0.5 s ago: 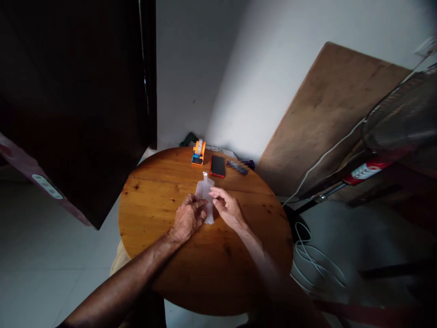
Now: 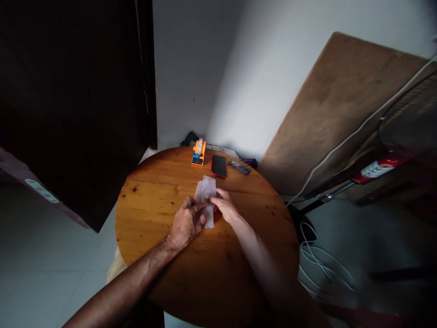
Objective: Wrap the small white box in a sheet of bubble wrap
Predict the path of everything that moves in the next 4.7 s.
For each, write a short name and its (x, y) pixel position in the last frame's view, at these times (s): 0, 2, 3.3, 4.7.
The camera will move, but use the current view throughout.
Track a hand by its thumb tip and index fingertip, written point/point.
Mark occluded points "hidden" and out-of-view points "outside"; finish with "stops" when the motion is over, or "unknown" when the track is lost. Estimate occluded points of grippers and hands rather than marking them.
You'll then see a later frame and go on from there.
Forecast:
sheet of bubble wrap: (206, 198) (205, 211) (206, 217) (205, 220)
left hand: (205, 212)/(209, 206) (207, 215)/(205, 207) (207, 214)/(203, 209) (209, 215)/(201, 194)
right hand: (205, 197)/(207, 193) (209, 212)/(204, 212) (209, 224)/(209, 212) (206, 201)/(207, 205)

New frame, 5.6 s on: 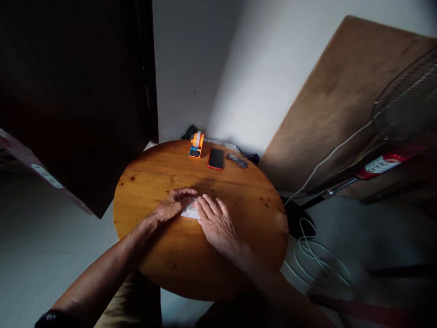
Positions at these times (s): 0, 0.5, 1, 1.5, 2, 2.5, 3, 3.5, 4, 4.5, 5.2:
small white box with red logo: (191, 209) (194, 207) (196, 208) (195, 203) stops
left hand: (197, 201)/(197, 194) (197, 201)/(197, 199) (197, 202)/(196, 194) (195, 195)/(193, 187) (195, 194)/(191, 184) (197, 200)/(193, 183) (197, 200)/(194, 183) (198, 198)/(193, 184) (197, 198)/(195, 186) (195, 198)/(195, 186) (196, 198)/(198, 189)
right hand: (200, 218)/(194, 204) (206, 218)/(202, 199) (203, 217)/(202, 188) (204, 205)/(202, 181) (205, 192)/(203, 178) (201, 188)/(199, 182) (205, 191)/(205, 176) (200, 188)/(200, 181) (201, 196)/(195, 193) (209, 196)/(199, 192) (203, 203)/(197, 185)

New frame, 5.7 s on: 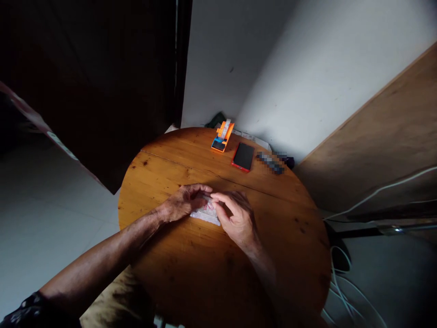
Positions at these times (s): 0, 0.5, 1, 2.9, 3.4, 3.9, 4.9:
left hand: (209, 203)/(212, 193) (211, 202)/(210, 203) (212, 201)/(211, 202) unknown
right hand: (217, 200)/(209, 199) (222, 212)/(202, 209) (214, 220)/(197, 222) (227, 209)/(220, 193) (229, 205)/(223, 199) (219, 210)/(212, 208) (221, 199)/(216, 204)

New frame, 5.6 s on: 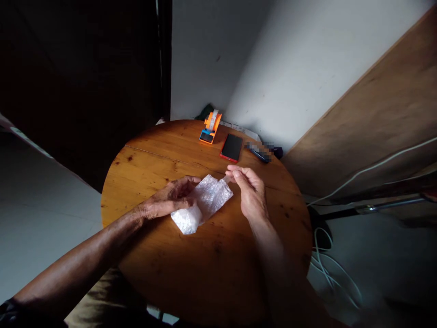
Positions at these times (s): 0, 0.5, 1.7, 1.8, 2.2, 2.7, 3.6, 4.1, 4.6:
small white box with red logo: (188, 217) hidden (201, 196) stops
sheet of bubble wrap: (203, 201) (198, 206) (205, 198) (205, 194) (201, 191) (203, 187) (211, 188) (207, 185) (210, 204)
left hand: (199, 202)/(205, 184) (197, 198)/(198, 199) (195, 192)/(198, 178) (194, 187)/(194, 175) (190, 183)/(185, 173) (178, 180)/(178, 170) (200, 174)/(195, 168) (176, 154)/(178, 151) (191, 196)/(180, 209)
right hand: (234, 170)/(229, 169) (239, 170)/(234, 166) (223, 177)/(217, 177) (228, 174)/(223, 174) (219, 180)/(226, 167) (231, 186)/(230, 167) (227, 172)/(212, 171) (222, 172)/(212, 173) (218, 211)/(209, 219)

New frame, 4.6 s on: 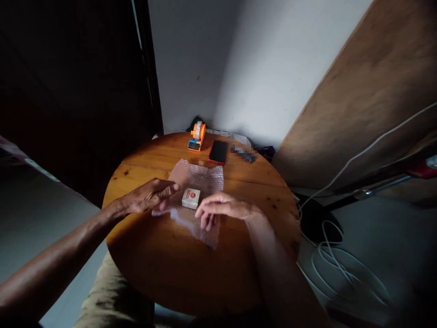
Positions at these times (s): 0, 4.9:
sheet of bubble wrap: (193, 200) (178, 197)
left hand: (178, 196)/(172, 210) (196, 238)/(198, 196)
right hand: (202, 205)/(198, 216) (196, 192)/(196, 190)

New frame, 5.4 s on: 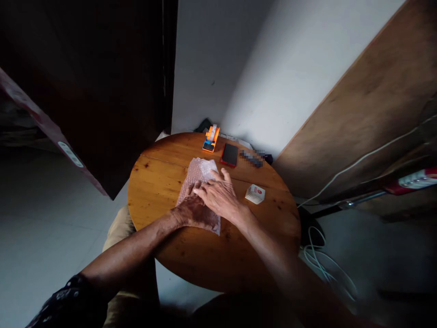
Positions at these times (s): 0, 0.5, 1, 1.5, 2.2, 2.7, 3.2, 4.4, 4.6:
small white box with red logo: (255, 194) (255, 194) (255, 194) (255, 193) (229, 184) (214, 194) stops
sheet of bubble wrap: (201, 192) (211, 196) stops
left hand: (218, 228)/(218, 193) (216, 230)/(216, 192) (220, 219)/(222, 195) (225, 234)/(229, 202) (225, 230)/(231, 201) (197, 198)/(209, 187) (197, 199)/(208, 185) (197, 200)/(202, 195) (199, 225)/(198, 222)
right hand: (198, 190)/(198, 192) (228, 198)/(229, 194) (231, 196)/(229, 193) (256, 200)/(255, 190) (229, 186)/(224, 183) (214, 202)/(215, 187) (213, 204)/(211, 189) stops

